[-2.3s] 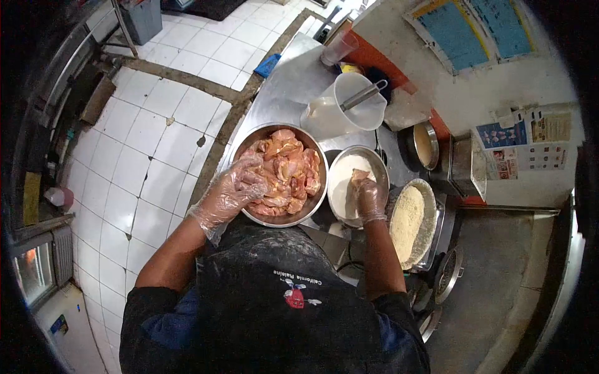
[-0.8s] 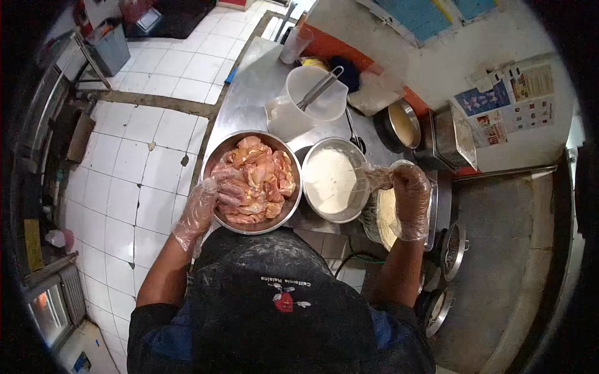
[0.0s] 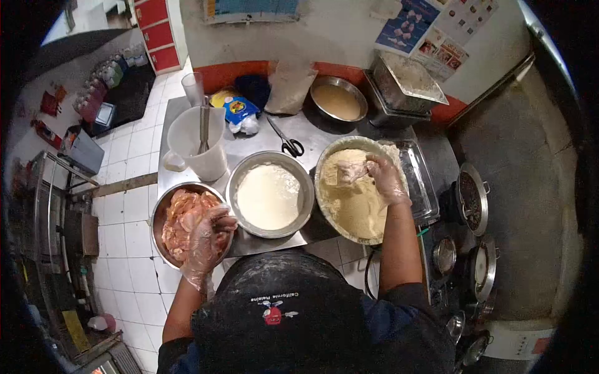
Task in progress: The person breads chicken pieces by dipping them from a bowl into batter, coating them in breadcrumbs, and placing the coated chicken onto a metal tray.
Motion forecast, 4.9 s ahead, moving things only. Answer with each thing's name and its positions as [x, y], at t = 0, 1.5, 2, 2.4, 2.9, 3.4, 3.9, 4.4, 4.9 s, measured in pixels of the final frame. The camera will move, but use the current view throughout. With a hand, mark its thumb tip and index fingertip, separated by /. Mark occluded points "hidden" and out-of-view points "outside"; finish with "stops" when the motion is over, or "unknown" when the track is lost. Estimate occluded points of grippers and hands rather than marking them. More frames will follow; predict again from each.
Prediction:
boneless chicken piece: [352, 171] hidden hidden hidden hidden hidden hidden hidden [377, 192]
left hand: [211, 212]/[226, 211] [354, 219]/[334, 196] [358, 184]/[342, 167] [352, 187]/[336, 167] [365, 197]/[352, 175] [361, 214]/[351, 185] [357, 219]/[348, 187] [355, 214]/[349, 183] [363, 191]/[350, 178]
right hand: [368, 166]/[369, 159] [366, 213]/[370, 192] [368, 184]/[367, 162] [368, 186]/[366, 172] [378, 198]/[377, 174] [365, 190]/[356, 180] [369, 198]/[367, 196] [373, 197]/[372, 196] [395, 193]/[389, 184]

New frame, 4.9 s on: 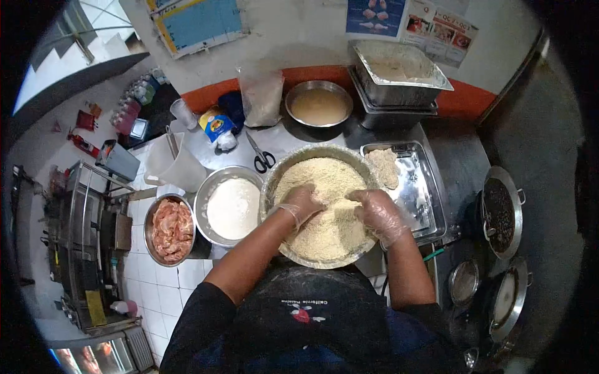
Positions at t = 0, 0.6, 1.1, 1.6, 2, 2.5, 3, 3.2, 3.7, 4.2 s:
boneless chicken piece: [341, 208] [323, 205] [393, 175] [388, 187] stops
boneless chicken piece: hidden hidden hidden hidden hidden hidden [191, 225] [172, 222] [172, 226] [165, 233]
left hand: [325, 206]/[316, 190] [318, 217]/[318, 189] [286, 241]/[283, 203] [278, 243]/[277, 203] [249, 235]/[243, 194] [128, 232]/[140, 225] [144, 231]/[146, 223] [150, 236]/[151, 217] [152, 232]/[157, 219] [145, 220]/[151, 222]
right hand: [357, 211]/[351, 199] [337, 212]/[336, 203] [402, 173]/[400, 168] [399, 186]/[403, 180] [394, 189]/[395, 176] [189, 238]/[184, 221] [178, 227]/[180, 223] [161, 227]/[161, 221] [162, 232]/[161, 225] [150, 249]/[151, 236]

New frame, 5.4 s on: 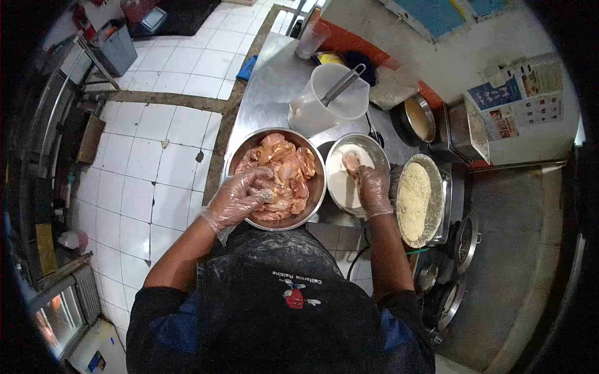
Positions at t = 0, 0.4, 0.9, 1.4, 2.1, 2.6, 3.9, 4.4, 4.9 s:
boneless chicken piece: [352, 165] [360, 182] [365, 183] [401, 178] [417, 183] [415, 190] hidden [408, 195] hidden
left hand: [268, 193]/[270, 175] [268, 196]/[269, 177] [269, 195]/[271, 177] [264, 184]/[276, 177] [380, 198]/[369, 188] [407, 235]/[408, 200] [422, 203]/[415, 182] [404, 207]/[403, 190] [405, 217]/[396, 202]
right hand: [361, 175]/[359, 171] [371, 178]/[374, 177] [379, 181]/[381, 179] [419, 178]/[421, 177] [440, 189]/[440, 187] [404, 232]/[422, 202] [423, 206]/[429, 191] [416, 207]/[416, 194] [412, 223]/[415, 210]

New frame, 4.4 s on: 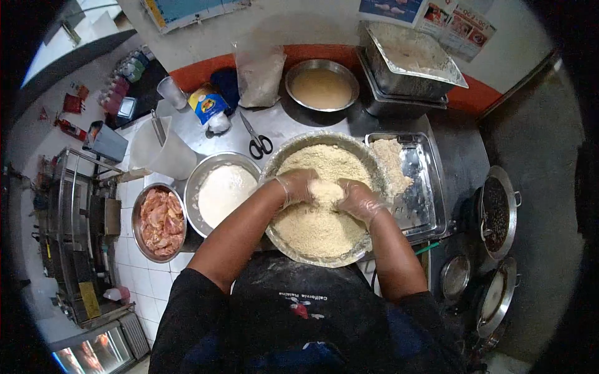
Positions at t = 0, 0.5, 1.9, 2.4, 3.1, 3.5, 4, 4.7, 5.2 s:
boneless chicken piece: [326, 193] hidden hidden hidden [337, 199] [319, 202] [428, 181] [398, 195] hidden
left hand: [312, 212]/[316, 189] [315, 227]/[300, 209] [319, 233]/[310, 189] [316, 194]/[304, 168] [328, 207]/[338, 186] [310, 214]/[308, 186] [306, 227]/[305, 196] [308, 233]/[307, 208] [175, 238]/[183, 217]
right hand: [335, 207]/[334, 187] [339, 230]/[349, 209] [331, 211]/[333, 204] [339, 219]/[341, 215] [345, 217]/[340, 188] [335, 207]/[337, 192] [434, 183]/[434, 176] [412, 199]/[417, 189] [279, 220]/[286, 198]

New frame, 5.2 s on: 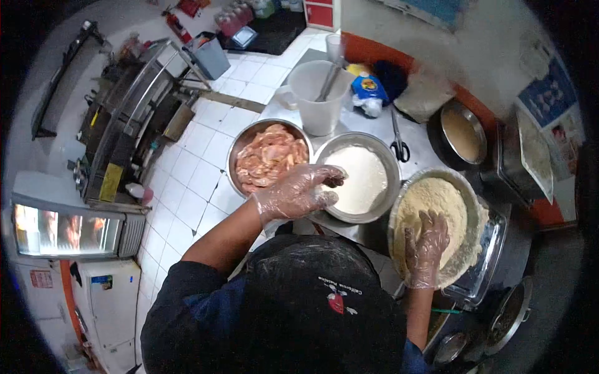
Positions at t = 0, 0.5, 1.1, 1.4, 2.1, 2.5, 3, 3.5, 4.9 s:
boneless chicken piece: hidden [272, 137] [274, 140] [276, 149] [262, 156] [265, 160] [258, 173] [261, 173] [365, 181]
left hand: [341, 198]/[341, 178] [226, 152]/[238, 152] [251, 148]/[263, 140] [251, 148]/[262, 139] [243, 153]/[250, 135] [246, 158]/[251, 147] [240, 160]/[247, 148] [250, 147]/[257, 141] [237, 156]/[246, 143]
right hand: [408, 228]/[424, 213] [265, 130]/[263, 127] [255, 139]/[263, 128] [263, 146]/[276, 139] [255, 157]/[256, 149] [260, 162]/[260, 149] [246, 176]/[257, 160] [247, 175]/[256, 164] [369, 168]/[375, 172]

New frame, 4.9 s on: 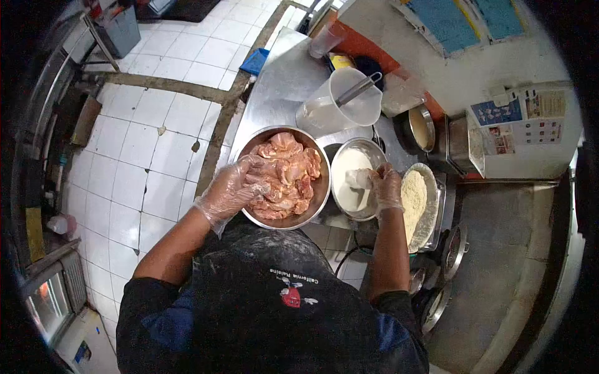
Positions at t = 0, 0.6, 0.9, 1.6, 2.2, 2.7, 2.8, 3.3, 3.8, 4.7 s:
boneless chicken piece: [360, 179] [365, 184] [391, 178] [364, 179] [414, 197] [411, 198] [411, 198] hidden hidden hidden
left hand: [267, 187]/[267, 165] [266, 186]/[264, 166] [269, 185]/[266, 164] [271, 173]/[284, 176] [421, 224]/[412, 207] [395, 234]/[401, 203] [395, 231]/[397, 201] [404, 228]/[400, 196] [396, 233]/[394, 205] [404, 201]/[409, 184]
right hand: [371, 171]/[375, 173] [375, 179]/[378, 178] [405, 175]/[412, 176] [380, 176]/[385, 173] [428, 196]/[430, 194] [397, 237]/[414, 213] [399, 234]/[414, 214] [416, 230]/[423, 216] [396, 237]/[406, 221] [409, 210]/[413, 192]

